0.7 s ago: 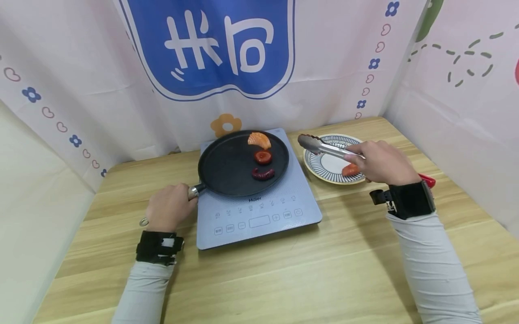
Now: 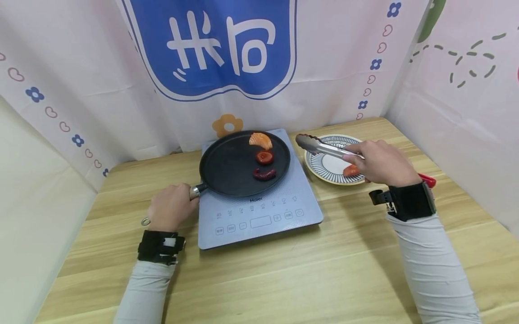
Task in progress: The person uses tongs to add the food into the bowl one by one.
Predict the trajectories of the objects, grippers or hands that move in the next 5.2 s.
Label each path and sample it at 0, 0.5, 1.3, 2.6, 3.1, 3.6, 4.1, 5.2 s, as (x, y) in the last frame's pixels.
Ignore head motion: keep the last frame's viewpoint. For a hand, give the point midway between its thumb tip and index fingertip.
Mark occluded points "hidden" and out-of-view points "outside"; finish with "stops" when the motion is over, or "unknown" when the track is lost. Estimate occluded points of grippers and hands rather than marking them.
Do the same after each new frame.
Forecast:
metal tongs with red handle: (345, 153) (343, 152) (334, 149) (315, 155) (303, 156) (292, 155) (281, 159) (270, 167)
orange-red chicken wing: (307, 139) (304, 138) (293, 133) (272, 140) (259, 142) (249, 142) (241, 147) (238, 160)
right hand: (335, 156) (333, 155) (326, 151) (307, 161) (295, 158) (283, 157) (273, 160) (264, 171)

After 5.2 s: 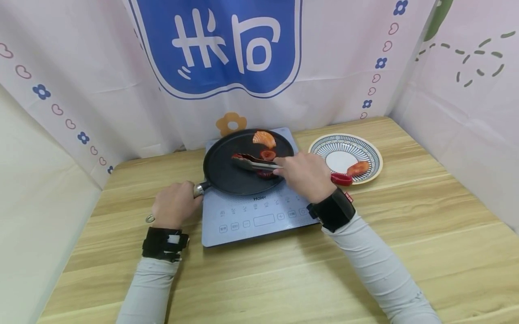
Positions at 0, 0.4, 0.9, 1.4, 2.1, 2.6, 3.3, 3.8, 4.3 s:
metal tongs with red handle: (273, 166) (273, 167) (272, 169) (271, 171) (274, 171) (277, 173) (288, 174) (305, 175) (328, 175)
orange-red chicken wing: (242, 158) (242, 159) (241, 160) (240, 166) stops
right hand: (268, 169) (268, 171) (267, 173) (266, 173) (269, 173) (272, 174) (283, 176) (298, 176) (323, 176)

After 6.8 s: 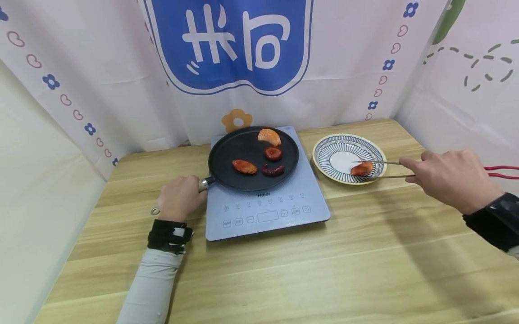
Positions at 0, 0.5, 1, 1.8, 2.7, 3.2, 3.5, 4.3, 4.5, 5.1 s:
metal tongs with red handle: (401, 170) (397, 166) (389, 162) (383, 161) (361, 167) (358, 165) (357, 164) (356, 157) (355, 156) (351, 153)
orange-red chicken wing: (362, 168) (362, 160) (358, 149) (352, 145) (324, 148) (320, 145) (318, 143) (316, 135) (316, 135) (311, 133)
right hand: (402, 173) (397, 173) (386, 171) (373, 163) (349, 168) (346, 166) (346, 164) (345, 158) (344, 157) (340, 154)

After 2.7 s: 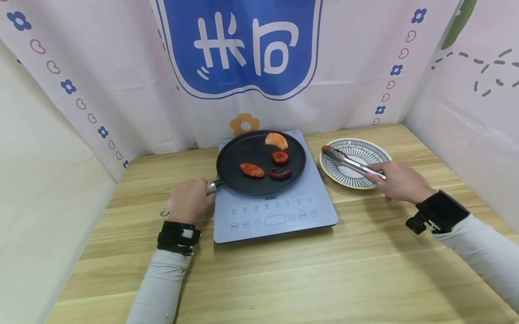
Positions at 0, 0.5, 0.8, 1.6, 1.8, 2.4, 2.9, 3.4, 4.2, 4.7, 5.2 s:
metal tongs with red handle: (369, 171) (366, 169) (365, 168) (364, 161) (363, 160) (359, 157) (344, 159) (332, 147) (329, 148) (324, 150) (323, 150)
orange-red chicken wing: (332, 152) (327, 149) (326, 147) (324, 139) (324, 139) (319, 137) (303, 142) (291, 128) (287, 132) (280, 134) (280, 134)
right hand: (357, 172) (354, 169) (354, 168) (353, 162) (352, 160) (348, 157) (333, 161) (324, 151) (320, 153) (316, 154) (315, 154)

